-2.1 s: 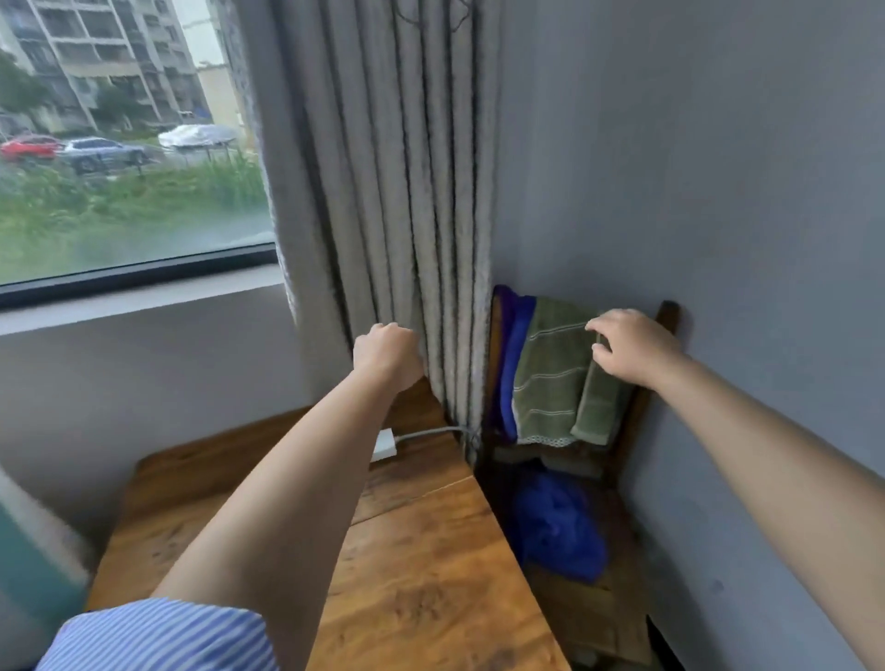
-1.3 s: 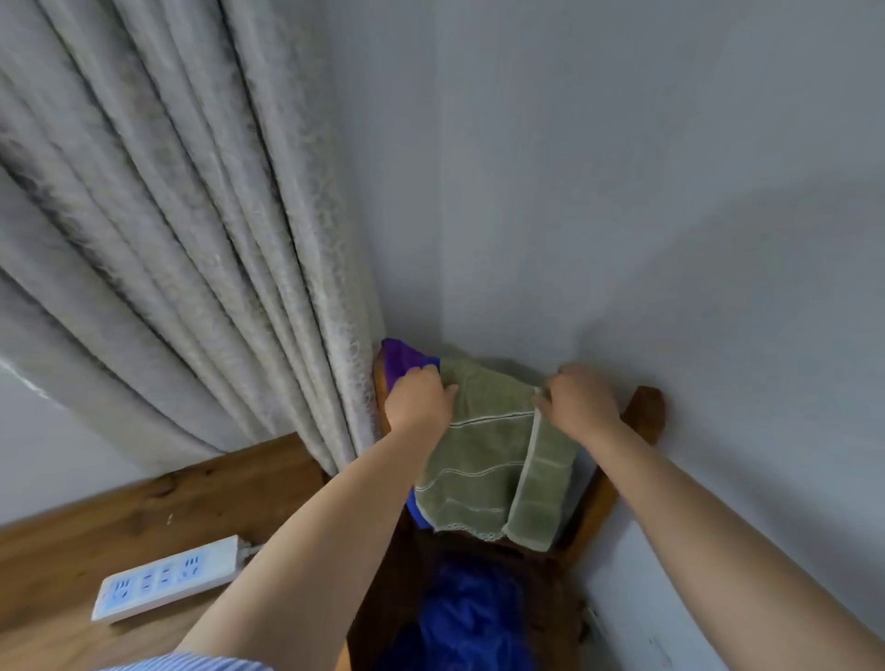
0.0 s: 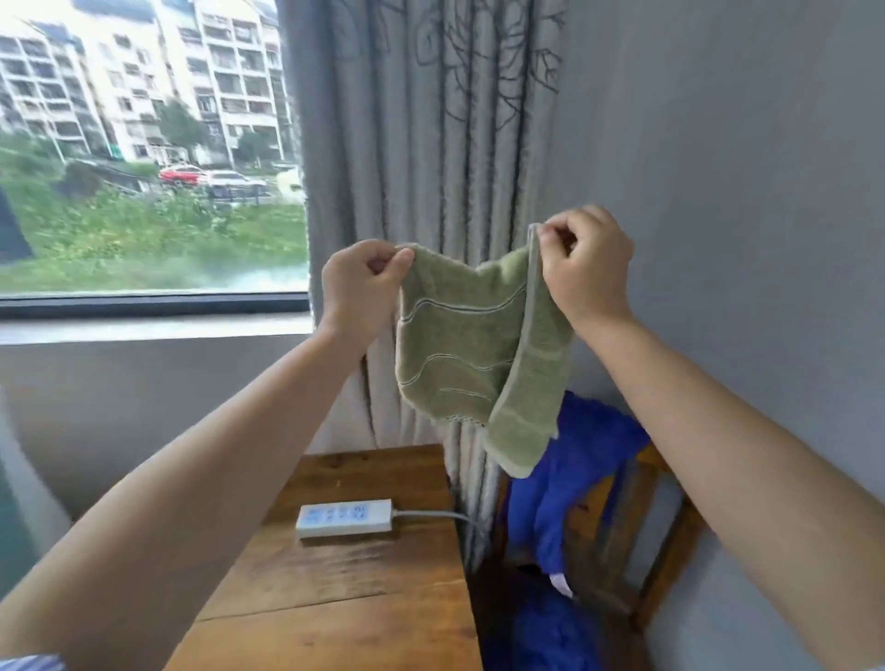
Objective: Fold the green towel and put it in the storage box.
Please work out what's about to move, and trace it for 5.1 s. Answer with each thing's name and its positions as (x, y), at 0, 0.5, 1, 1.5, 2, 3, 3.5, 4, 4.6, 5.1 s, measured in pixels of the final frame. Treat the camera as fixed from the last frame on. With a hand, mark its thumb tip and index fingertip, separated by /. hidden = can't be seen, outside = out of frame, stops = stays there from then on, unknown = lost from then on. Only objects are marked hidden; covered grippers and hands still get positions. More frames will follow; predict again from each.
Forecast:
green striped towel: (480, 346) outside (35, 639) outside outside outside outside outside (75, 620) (112, 515)
left hand: (401, 250)/(404, 255) outside outside outside outside (45, 645)/(48, 648) outside outside outside outside
right hand: (545, 218)/(542, 232) (161, 403)/(175, 409) (167, 526)/(169, 535) outside outside outside outside outside (217, 480)/(213, 485) (231, 371)/(222, 380)

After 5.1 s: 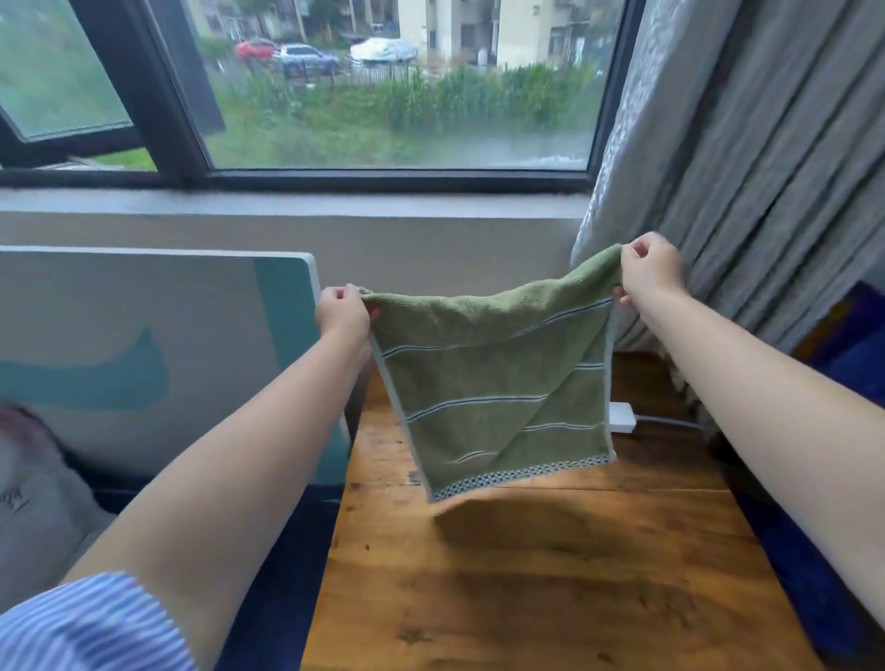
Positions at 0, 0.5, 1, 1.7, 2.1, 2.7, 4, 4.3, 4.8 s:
green striped towel: (495, 380) (471, 457) (470, 597) (472, 599) (469, 584) (483, 585) (472, 429) (495, 313) (437, 421)
left hand: (346, 287)/(359, 293) (356, 460)/(354, 461) (360, 634)/(346, 629) (386, 483)/(387, 477) (379, 470)/(376, 468) (431, 453)/(429, 455) (395, 327)/(385, 332) (393, 276)/(383, 280) (351, 269)/(338, 275)
right hand: (633, 246)/(624, 256) (586, 479)/(592, 483) outside (524, 471)/(517, 469) (523, 453)/(520, 452) (583, 493)/(583, 498) (595, 353)/(587, 347) (625, 318)/(620, 303) (620, 323)/(602, 319)

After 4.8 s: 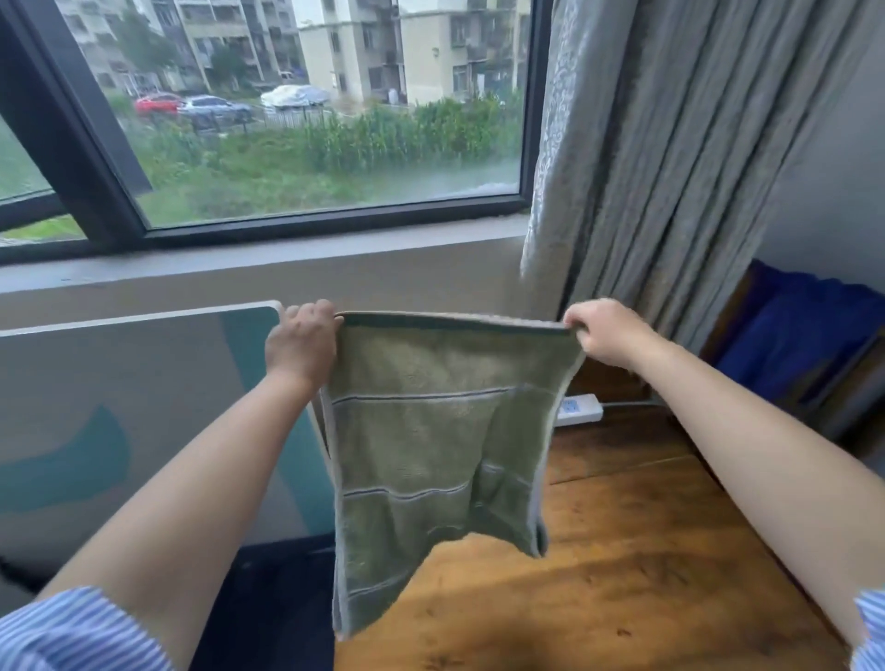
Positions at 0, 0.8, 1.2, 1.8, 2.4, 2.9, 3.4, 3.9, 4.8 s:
green striped towel: (436, 443) (459, 448) (418, 328) (435, 470) (459, 559) (461, 563) (463, 569) (462, 566) (457, 519)
left hand: (331, 312)/(317, 319) (350, 385)/(349, 401) (305, 299)/(310, 292) (337, 534)/(349, 538) outside (409, 509)/(407, 510) (400, 480)/(390, 460) (377, 473)/(378, 462) (396, 556)/(395, 547)
right hand: (582, 324)/(566, 323) (549, 366)/(543, 377) (514, 274)/(504, 272) (552, 507)/(542, 498) outside (487, 523)/(484, 516) (459, 466)/(460, 444) (499, 451)/(493, 448) (547, 510)/(537, 508)

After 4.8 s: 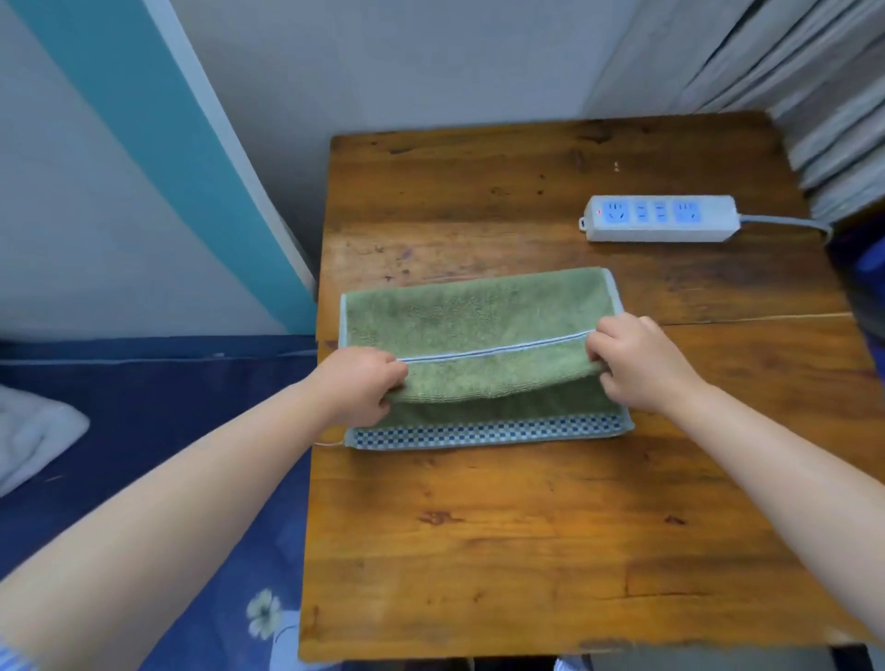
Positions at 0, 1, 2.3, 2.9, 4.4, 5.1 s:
green striped towel: (481, 357) (479, 376) (482, 371) (472, 376) (402, 369) (401, 374)
left hand: (390, 395)/(389, 385) (411, 390)/(396, 399) (468, 399)/(446, 353) (487, 364)/(467, 320) (321, 387)/(329, 402) (348, 420)/(335, 417)
right hand: (621, 367)/(606, 361) (585, 416)/(598, 423) (563, 404)/(573, 376) (606, 401)/(607, 402) (406, 469)/(398, 415) (424, 473)/(411, 412)

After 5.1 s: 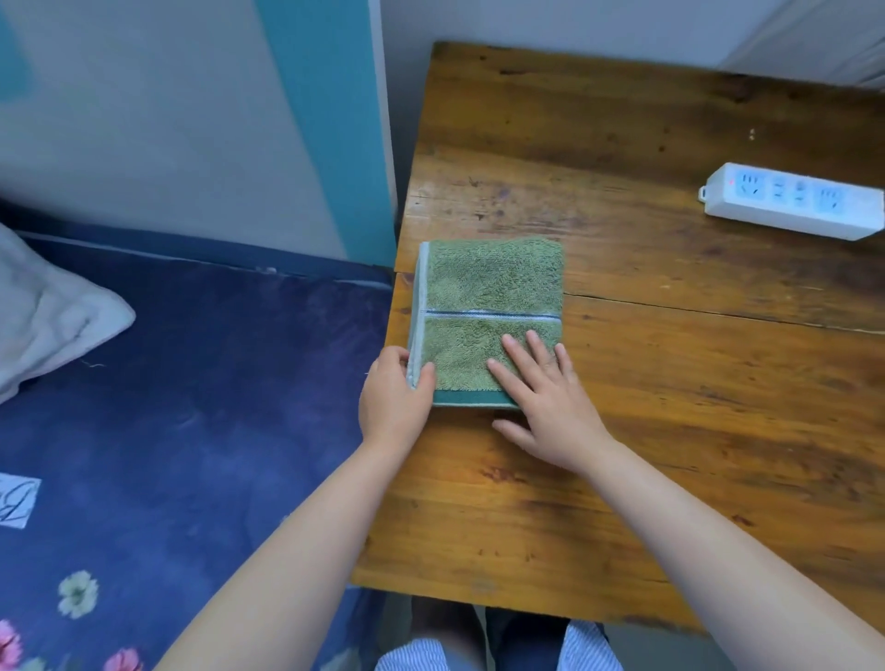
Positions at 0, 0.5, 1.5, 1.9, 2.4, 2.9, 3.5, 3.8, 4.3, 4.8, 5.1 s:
green striped towel: (488, 322) (498, 330) (492, 316) (481, 312) (408, 446) outside hidden hidden outside outside outside
left hand: (427, 360)/(410, 355) (489, 283)/(475, 237) (467, 393)/(448, 335) (449, 433)/(442, 387) (380, 556)/(374, 532) outside unknown
right hand: (495, 428)/(490, 363) (525, 249)/(530, 244) (511, 393)/(517, 360) (541, 407)/(537, 405) (472, 469)/(448, 462) outside unknown

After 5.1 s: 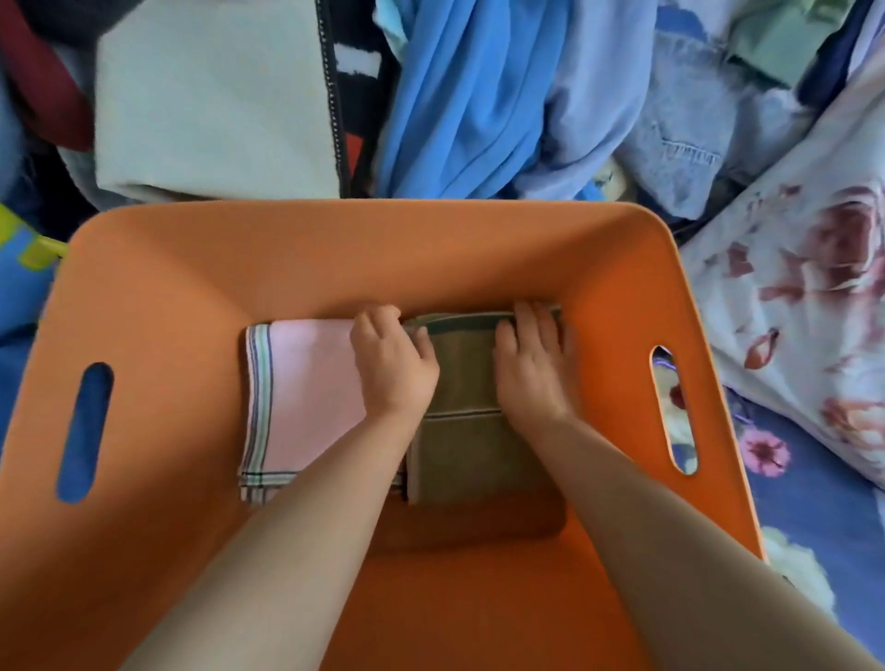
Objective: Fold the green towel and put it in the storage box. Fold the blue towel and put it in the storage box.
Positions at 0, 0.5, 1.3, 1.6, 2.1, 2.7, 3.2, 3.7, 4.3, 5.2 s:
green striped towel: (477, 411) (485, 412) (616, 664) (616, 664) (616, 664) hidden hidden hidden hidden hidden
left hand: (415, 328)/(395, 315) (475, 386)/(459, 330) (632, 519)/(592, 417) unknown
right hand: (517, 361)/(517, 351) (497, 368)/(507, 323) outside unknown

